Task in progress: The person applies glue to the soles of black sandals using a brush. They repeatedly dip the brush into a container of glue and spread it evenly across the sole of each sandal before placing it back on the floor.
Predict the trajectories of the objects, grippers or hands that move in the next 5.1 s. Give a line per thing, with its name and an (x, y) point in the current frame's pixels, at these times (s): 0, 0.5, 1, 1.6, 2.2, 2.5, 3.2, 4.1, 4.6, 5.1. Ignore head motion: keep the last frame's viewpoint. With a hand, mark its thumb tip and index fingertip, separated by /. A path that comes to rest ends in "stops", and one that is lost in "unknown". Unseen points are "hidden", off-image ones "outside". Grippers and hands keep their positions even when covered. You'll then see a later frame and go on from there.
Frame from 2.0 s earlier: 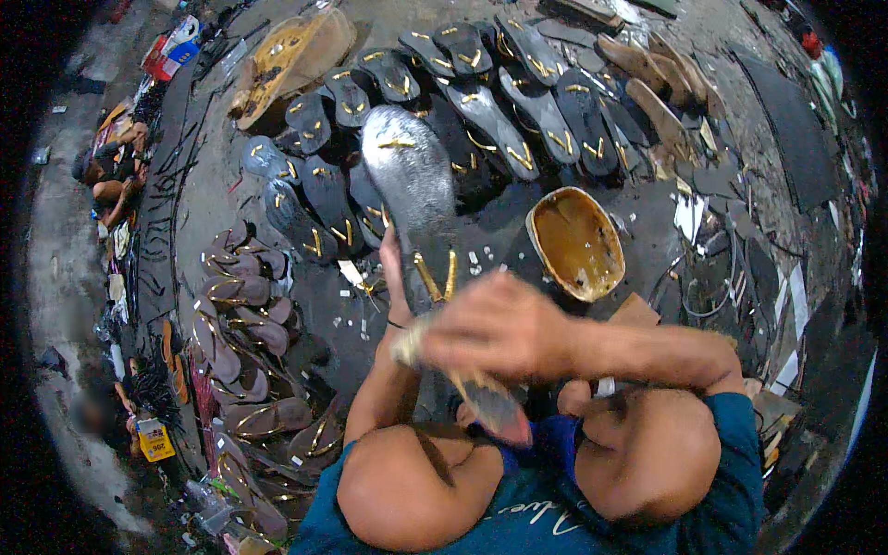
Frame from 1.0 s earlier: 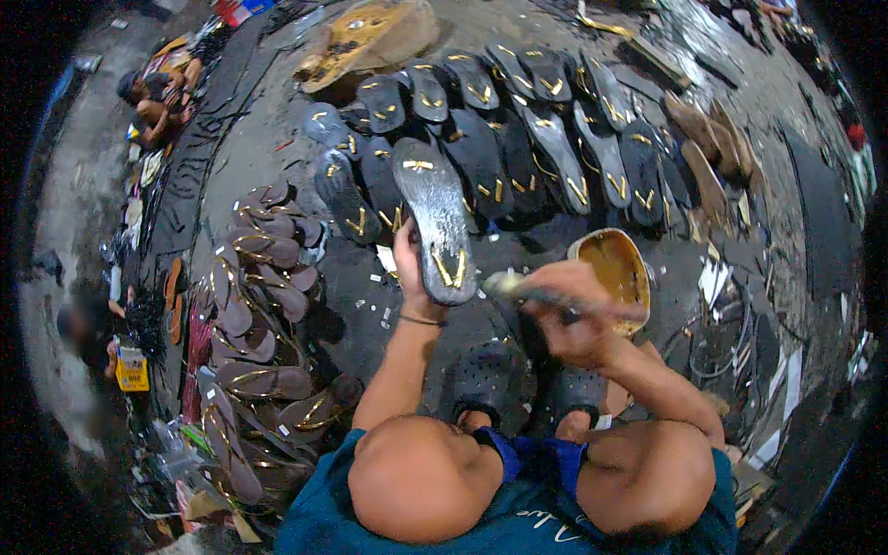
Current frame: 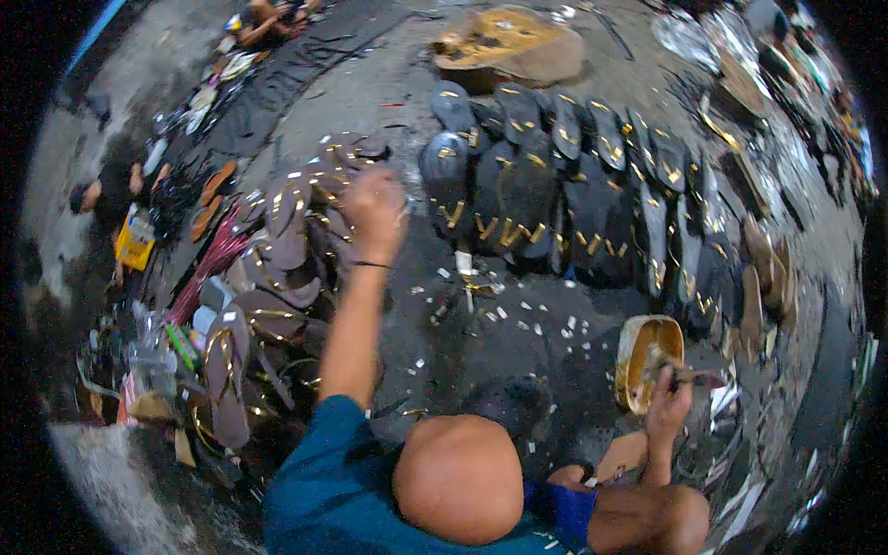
wooden-handled glue brush: (680, 373) (672, 403) (712, 339) (657, 319) (653, 290) (676, 349) (646, 337) (581, 414) (618, 399) (632, 365)
black-soled sandal with gold straps: hidden (483, 300) (543, 334) (543, 317) (523, 313) (471, 329) (553, 276) (574, 251) (572, 259) (476, 119)
left hand: (394, 191)/(388, 183) (456, 325)/(472, 297) (567, 315)/(579, 300) (550, 280)/(583, 283) (520, 272)/(551, 271) (474, 286)/(501, 288) (552, 279)/(583, 295) (559, 256)/(594, 268) (560, 244)/(588, 255) (455, 128)/(461, 127)
right hand: (660, 368)/(663, 361) (661, 404)/(674, 399) (700, 338)/(688, 329) (637, 330)/(646, 312) (643, 308)/(649, 292) (638, 359)/(644, 348) (628, 351)/(636, 328) (581, 388)/(579, 367) (582, 407)/(580, 377) (605, 375)/(609, 362)

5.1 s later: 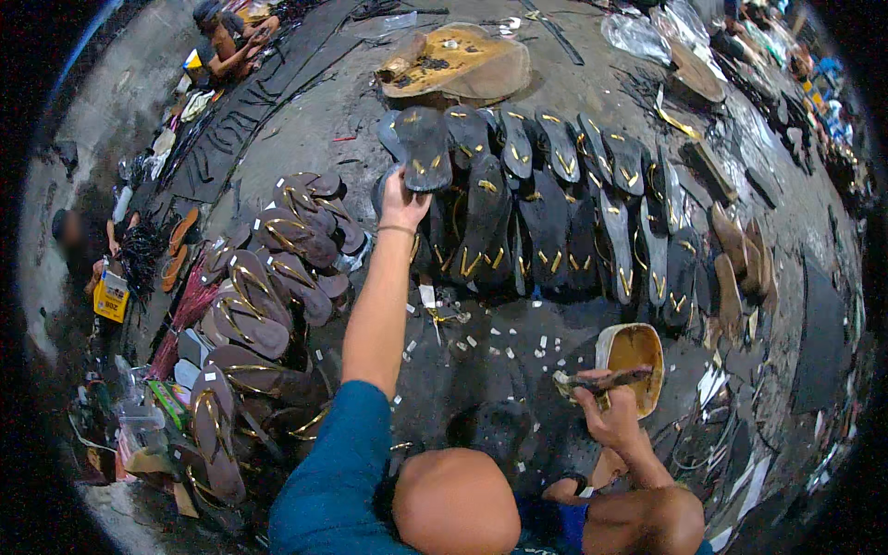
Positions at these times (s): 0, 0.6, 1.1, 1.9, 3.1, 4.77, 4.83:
wooden-handled glue brush: (604, 380) (611, 366) (666, 360) (673, 323) (585, 375) (582, 397) (625, 361)
black-soled sandal with gold straps: hidden (258, 248) (370, 293) (566, 352) (537, 344) (568, 305) (573, 311)
left hand: (401, 163)/(407, 160) (307, 220)/(292, 228) (358, 311)/(358, 295) (530, 297)/(556, 296) (491, 309)/(524, 301) (495, 288)/(538, 296) (492, 289)/(534, 298)
right hand: (578, 393)/(580, 380) (594, 373)/(596, 362) (655, 365)/(663, 362) (647, 333)/(646, 319) (580, 370)/(584, 353) (565, 405)/(557, 392) (581, 375)/(583, 360)

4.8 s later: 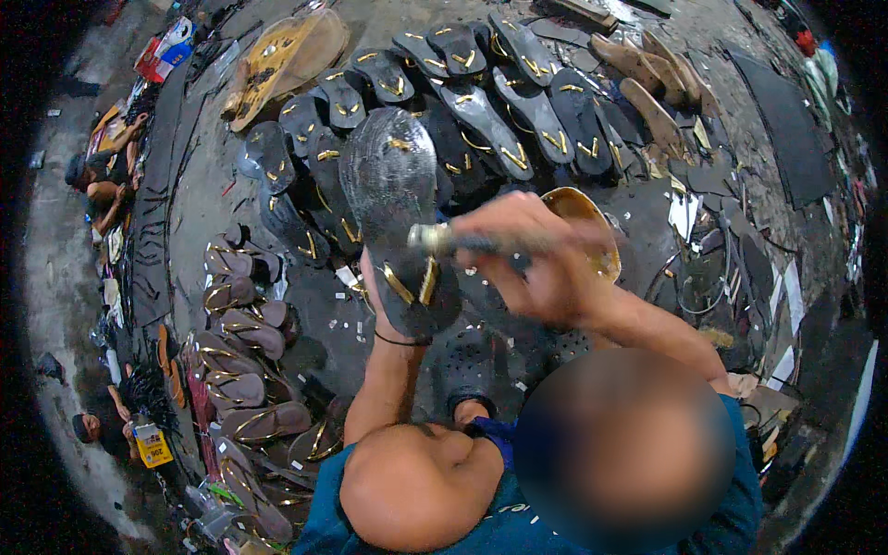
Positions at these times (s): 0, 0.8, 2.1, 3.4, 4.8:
wooden-handled glue brush: (502, 240) (481, 277) (563, 235) (534, 218) (550, 223)
black-soled sandal with gold straps: (398, 222) (401, 217) (364, 154) stops
black-soled sandal with gold straps: hidden hidden hidden (437, 290) (397, 331)
left hand: (346, 241)/(387, 225) (364, 221)/(403, 204) (288, 289)/(272, 292) (402, 236)/(432, 220) (344, 298)/(377, 279)
right hand: (460, 280)/(438, 266) (465, 293)/(450, 276) (541, 251)/(540, 238) (509, 247)/(506, 221) (533, 254)/(527, 239)

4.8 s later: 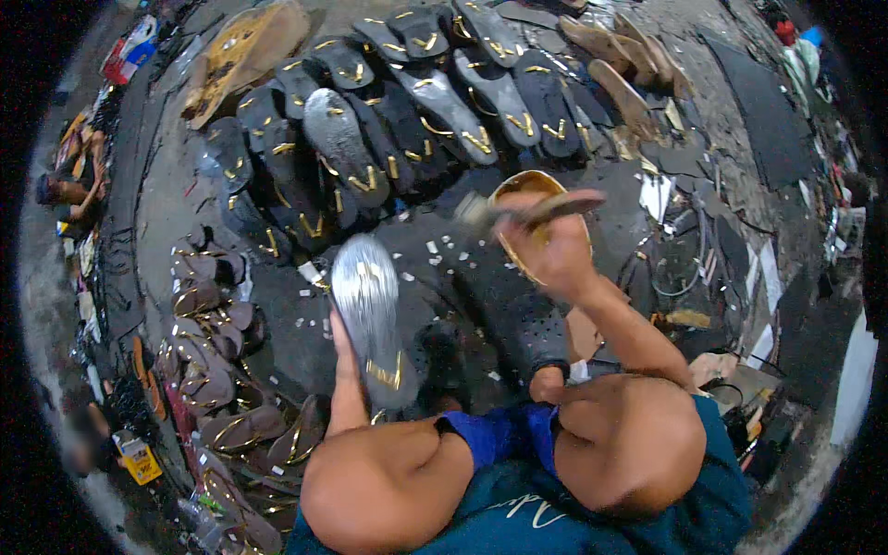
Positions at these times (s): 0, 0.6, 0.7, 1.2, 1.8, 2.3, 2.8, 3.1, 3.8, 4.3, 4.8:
wooden-handled glue brush: (531, 210) (585, 225) (520, 204) (483, 214) (421, 346) (455, 292) (515, 257) (592, 203) (610, 270) (494, 200) (473, 156)
black-soled sandal with gold straps: (375, 322) (383, 269) (400, 228) (374, 201) (402, 197) (351, 209) (387, 100) (397, 109) stops
black-soled sandal with gold straps: hidden hidden hidden hidden hidden hidden hidden hidden (266, 284) (403, 279) (406, 270)
left hand: (321, 288)/(354, 268) (365, 261)/(403, 255) (366, 232)/(408, 222) (314, 219)/(351, 196) (366, 222)/(401, 207) (307, 221)/(350, 195) (377, 128)/(377, 119) (355, 228)/(352, 215) (274, 313)/(281, 306) (392, 243)/(407, 222) (349, 222)/(396, 193)
right hand: (513, 242)/(508, 226) (558, 260)/(555, 240) (483, 250)/(477, 222) (438, 285)/(413, 254) (430, 310)/(392, 298) (439, 330)/(406, 310) (495, 278)/(492, 264) (569, 212)/(573, 201) (598, 276)/(613, 262) (466, 226)/(459, 197) (462, 187)/(450, 166)

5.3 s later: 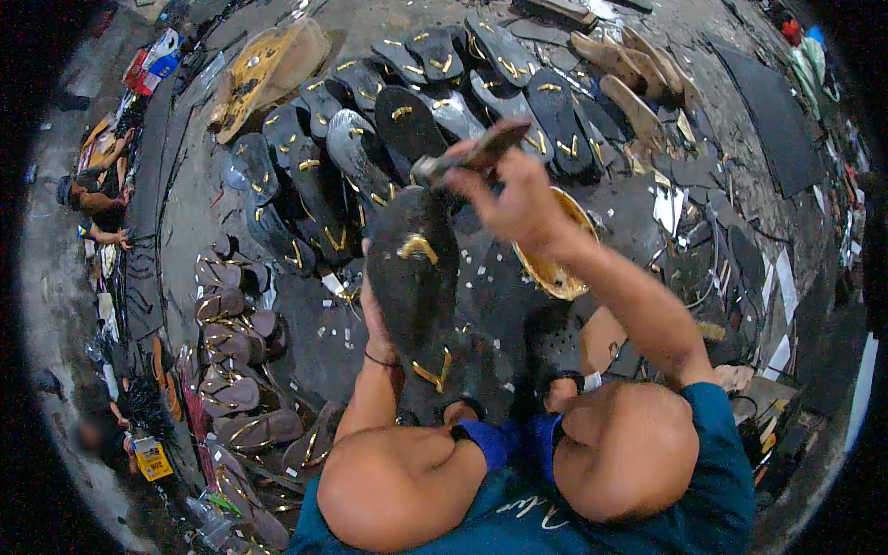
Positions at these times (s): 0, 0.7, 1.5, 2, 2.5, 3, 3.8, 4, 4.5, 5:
wooden-handled glue brush: (469, 155) (616, 220) (582, 204) (457, 369) (443, 399) (440, 301) (505, 290) (568, 264) (576, 233) (631, 276)
black-soled sandal with gold straps: (416, 289) (411, 352) (405, 243) (356, 225) (387, 225) (438, 235) (404, 163) (472, 113) (482, 115) (482, 115)
left hand: (361, 260)/(397, 232) (358, 341)/(384, 328) (369, 247)/(403, 234) (344, 244)/(379, 221) (353, 242)/(395, 221) (386, 239)/(418, 224) (393, 178)/(398, 164) (460, 135)/(453, 121) (322, 289)/(319, 280) (194, 310)/(199, 310)
right hand: (461, 182)/(461, 163) (584, 234)/(586, 221) (569, 215)/(551, 214) (454, 337)/(424, 316) (440, 352)/(405, 345) (430, 323)/(395, 308) (502, 320)/(490, 304) (547, 281)/(547, 268) (572, 228)/(581, 213) (616, 288)/(622, 275)

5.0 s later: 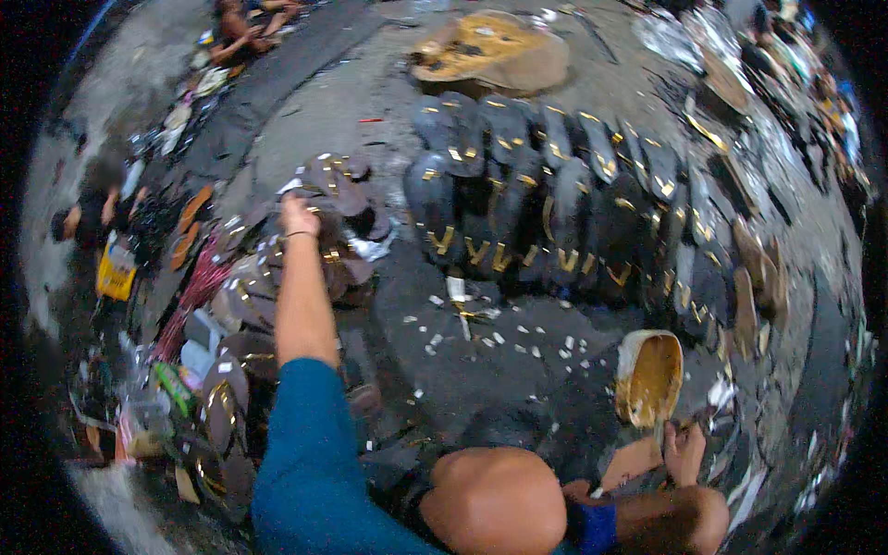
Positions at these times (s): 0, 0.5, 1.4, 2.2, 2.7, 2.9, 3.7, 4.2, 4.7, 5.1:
wooden-handled glue brush: (683, 430) (677, 396) (627, 389) (688, 378) (672, 413) (676, 438) (666, 361) (663, 345) (601, 432) (704, 408)
black-soled sandal with gold straps: (302, 208) (504, 373) (568, 346) (491, 399) (489, 368) (509, 355) (581, 287) (612, 342) (612, 279) (699, 278)
left hand: (294, 195)/(297, 198) (527, 390)/(525, 355) (555, 301)/(586, 302) (452, 348)/(478, 352) (458, 345)/(484, 349) (497, 331)/(524, 336) (559, 273)/(591, 276) (593, 299)/(615, 308) (605, 264)/(628, 265) (690, 278)/(689, 263)
right hand: (668, 432)/(677, 425) (663, 405)/(661, 394) (615, 384)/(621, 366) (682, 378)/(685, 372) (667, 421)/(677, 409) (668, 441)/(672, 429) (630, 381)/(640, 362) (628, 386)/(632, 365) (608, 422)/(612, 403) (687, 407)/(694, 398)

